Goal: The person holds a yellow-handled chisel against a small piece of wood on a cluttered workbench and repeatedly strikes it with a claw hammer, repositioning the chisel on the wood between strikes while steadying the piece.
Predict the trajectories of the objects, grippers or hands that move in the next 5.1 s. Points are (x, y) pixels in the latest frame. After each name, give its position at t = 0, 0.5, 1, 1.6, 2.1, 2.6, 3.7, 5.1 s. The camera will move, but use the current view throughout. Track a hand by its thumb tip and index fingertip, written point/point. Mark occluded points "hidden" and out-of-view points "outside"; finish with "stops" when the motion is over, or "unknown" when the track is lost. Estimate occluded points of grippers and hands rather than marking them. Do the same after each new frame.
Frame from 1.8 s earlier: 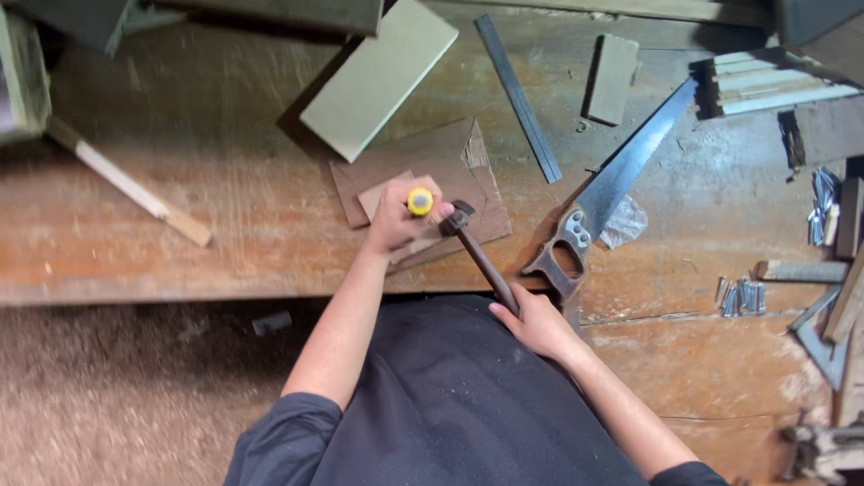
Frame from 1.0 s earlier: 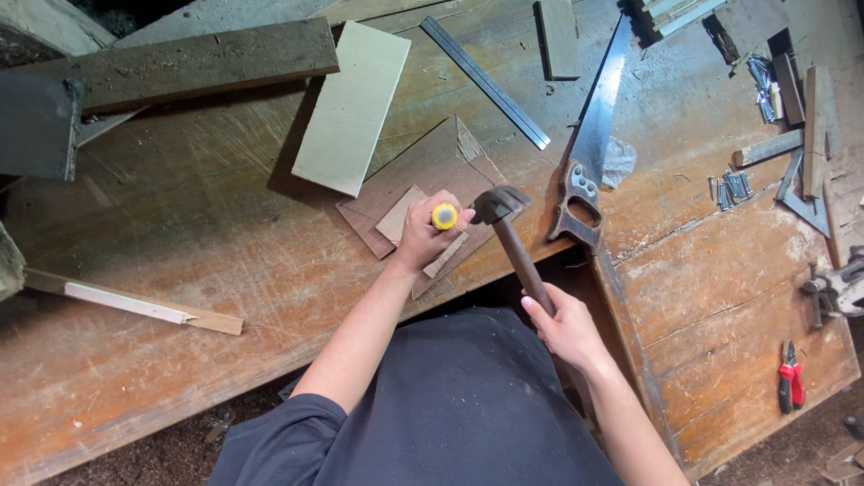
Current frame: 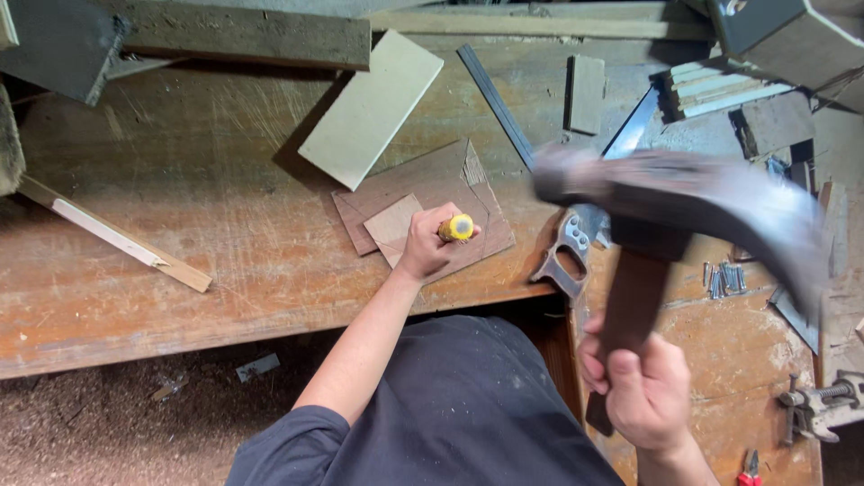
yellow-handled chisel: (456, 228) (420, 241) (352, 223) (370, 215) (381, 224) (392, 241) (411, 238) (452, 248)
claw hammer with wooden handle: (640, 277) (506, 297) (490, 317) (490, 308) (490, 304) (481, 309) (488, 313) (706, 418)
small light wood piece: (402, 234) (402, 234) (402, 234) (402, 234) (405, 272) (405, 276) (412, 253) (409, 249)
left hand: (477, 232)/(464, 231) (446, 247)/(442, 235) (374, 211)/(362, 219) (393, 200)/(383, 212) (405, 212)/(394, 225) (429, 239)/(414, 250) (447, 230)/(431, 242) (474, 251)/(455, 252)
right hand: (616, 356)/(589, 331) (520, 372)/(519, 360) (494, 387)/(492, 377) (499, 379)/(496, 371) (499, 372)/(497, 364) (488, 375)/(489, 368) (491, 379)/(493, 367) (575, 443)/(566, 410)

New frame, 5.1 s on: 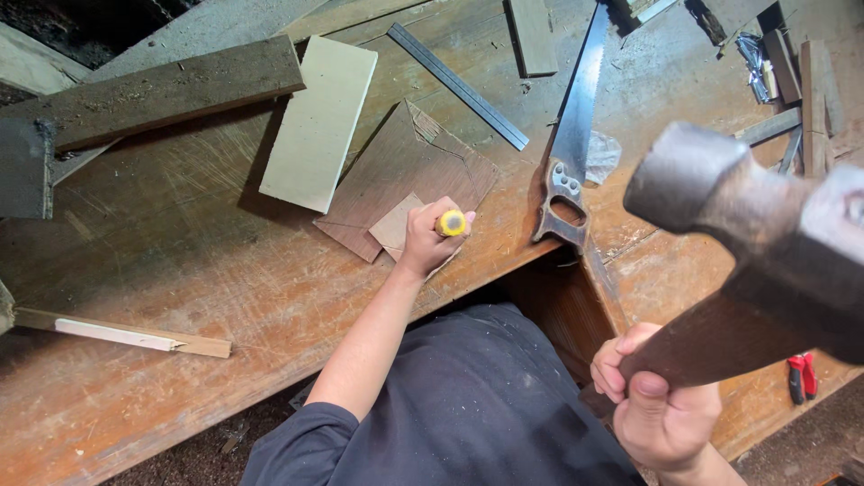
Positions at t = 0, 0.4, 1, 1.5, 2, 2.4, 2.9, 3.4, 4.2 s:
yellow-handled chisel: (451, 223) (441, 229) (439, 220) (424, 210) (435, 209) (428, 216) (434, 212) stops
claw hammer with wooden handle: (749, 311) (531, 279) (697, 263) (520, 243) (565, 244) (512, 246) (528, 250) (529, 240) (512, 227)
left hand: (473, 219)/(455, 226) (465, 233)/(452, 225) (464, 215)/(448, 225) (454, 212)/(446, 208) (462, 207)/(447, 213) (459, 212)/(453, 203) stops
right hand: (628, 373)/(610, 345) (555, 351)/(554, 342) (613, 322)/(600, 318) (552, 301)/(548, 282) (570, 304)/(575, 287) (546, 307)/(544, 291) (563, 306)/(562, 290) (565, 308)/(559, 306) (546, 295)/(538, 291)

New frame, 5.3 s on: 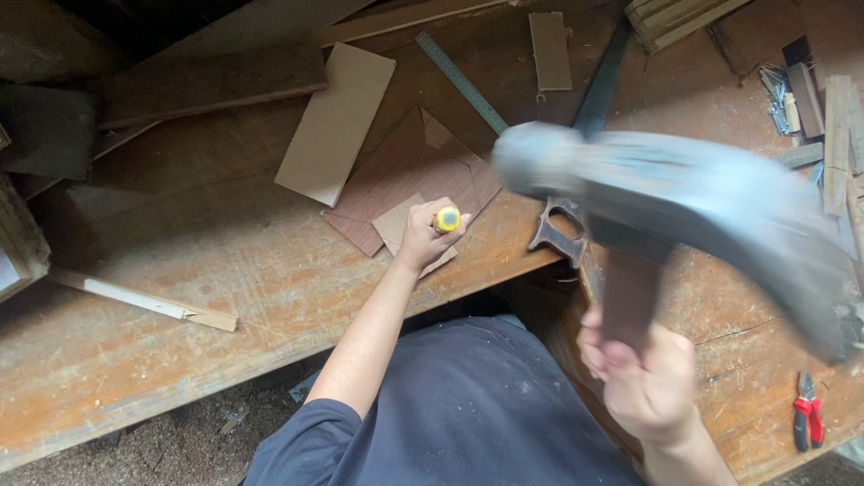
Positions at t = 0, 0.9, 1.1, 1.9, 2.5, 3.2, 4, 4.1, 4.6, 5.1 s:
yellow-handled chisel: (445, 220) (440, 217) (444, 218) (440, 218) (418, 220) (365, 241) (380, 257) (381, 257) (401, 262) (420, 255)
claw hammer with wooden handle: (637, 263) (646, 284) (613, 276) (788, 316) (537, 231) (486, 259) stops
left hand: (470, 220)/(453, 224) (465, 217)/(451, 221) (466, 218)/(451, 218) (463, 217)/(448, 222) (450, 216)/(434, 224) (382, 217)/(372, 233) (394, 237)/(389, 251) (396, 237)/(392, 252) (436, 247)/(427, 258) (455, 245)/(440, 255)
right hand: (612, 345)/(590, 324) (620, 367)/(589, 344) (582, 336)/(581, 311) (689, 375)/(664, 336) (550, 293)/(543, 302) (505, 299)/(507, 312) stops

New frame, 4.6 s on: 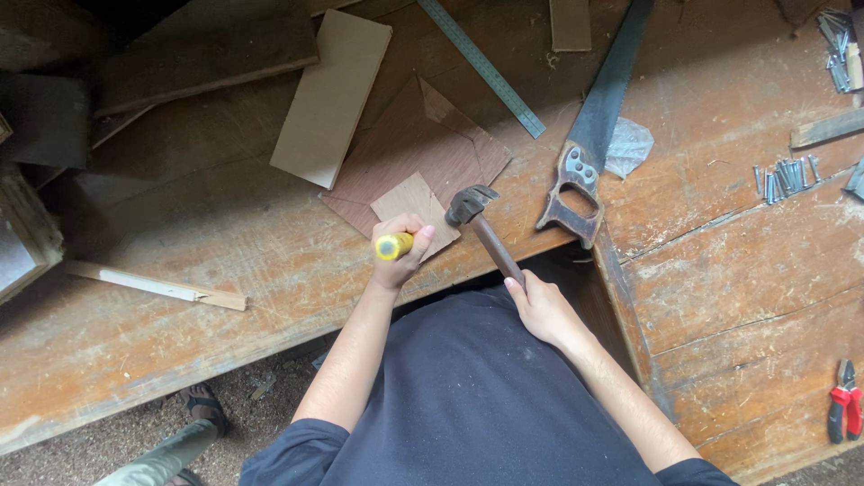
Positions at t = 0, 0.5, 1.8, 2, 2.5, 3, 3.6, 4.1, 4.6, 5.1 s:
yellow-handled chisel: (397, 244) (417, 236) (403, 250) (402, 249) (437, 238) (442, 243) (446, 230) (430, 225) (438, 223) (435, 230)
claw hammer with wooden handle: (490, 242) (491, 241) (491, 241) (491, 240) (526, 212) (522, 274) (603, 287) (518, 280) (693, 290) (523, 275)
left hand: (434, 228)/(424, 239) (453, 225)/(439, 236) (438, 227)/(427, 241) (438, 228)/(427, 241) (461, 224)/(447, 233) (464, 235)/(457, 228) (466, 223)/(453, 224) (457, 227)/(448, 221) (462, 218)/(447, 225) (464, 230)/(456, 223)
right hand: (509, 280)/(515, 285) (508, 281)/(514, 288) (507, 281)/(514, 287) (508, 281)/(515, 286) (541, 268)/(538, 271) (567, 329)/(571, 309) (607, 355)/(595, 334) (555, 334)/(557, 311) (627, 352)/(611, 331) (548, 333)/(549, 318)

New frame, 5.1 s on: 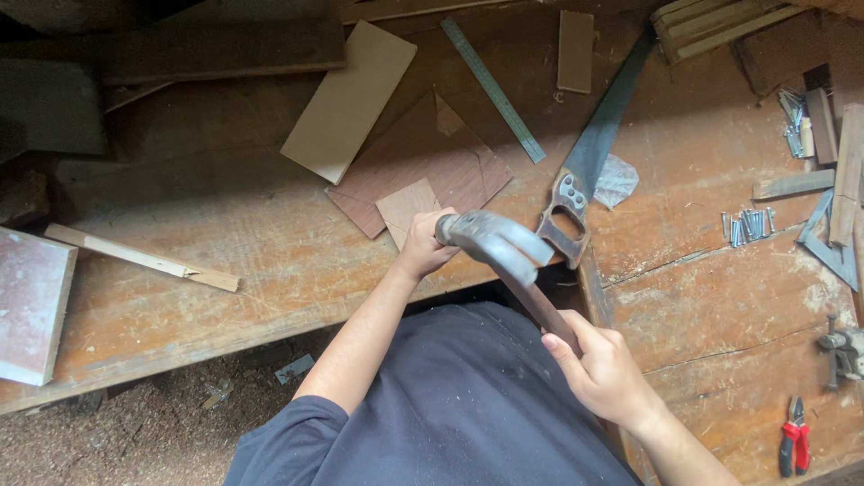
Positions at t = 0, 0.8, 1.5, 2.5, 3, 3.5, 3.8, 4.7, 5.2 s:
yellow-handled chisel: (439, 236) (435, 231) (456, 223) (442, 231) (446, 228) (438, 230) (441, 225) (434, 231) (442, 229)
claw hammer with wooden handle: (524, 283) (519, 274) (684, 304) (526, 277) (581, 275) (516, 270) (542, 265) (541, 274) (521, 265)
right hand: (545, 339)/(544, 327) (545, 327)/(548, 319) (638, 345)/(590, 328) (558, 325)/(562, 317) (599, 340)/(587, 321) (544, 326)/(548, 314) (566, 329)/(557, 325) (573, 335)/(554, 325) (552, 315)/(553, 306)

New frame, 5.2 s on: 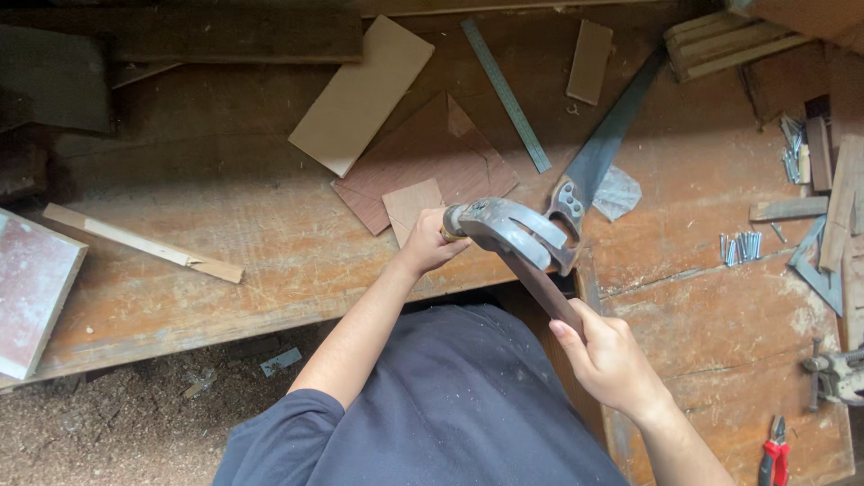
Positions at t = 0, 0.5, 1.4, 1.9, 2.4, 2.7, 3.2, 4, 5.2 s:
claw hammer with wooden handle: (528, 271) (611, 258) (580, 254) (515, 282) (610, 297) (580, 294) (601, 264) (555, 263) (695, 328)
left hand: (469, 241)/(471, 220) (473, 228)/(457, 231) (473, 228)/(456, 231) (473, 233)/(462, 226) stops
right hand: (556, 323)/(557, 315) (622, 343)/(582, 328) (593, 323)/(577, 316) (545, 341)/(549, 335) (600, 370)/(579, 354) (568, 341)/(571, 326) (600, 341)/(576, 323) (564, 321)/(549, 323) (624, 368)/(592, 341)

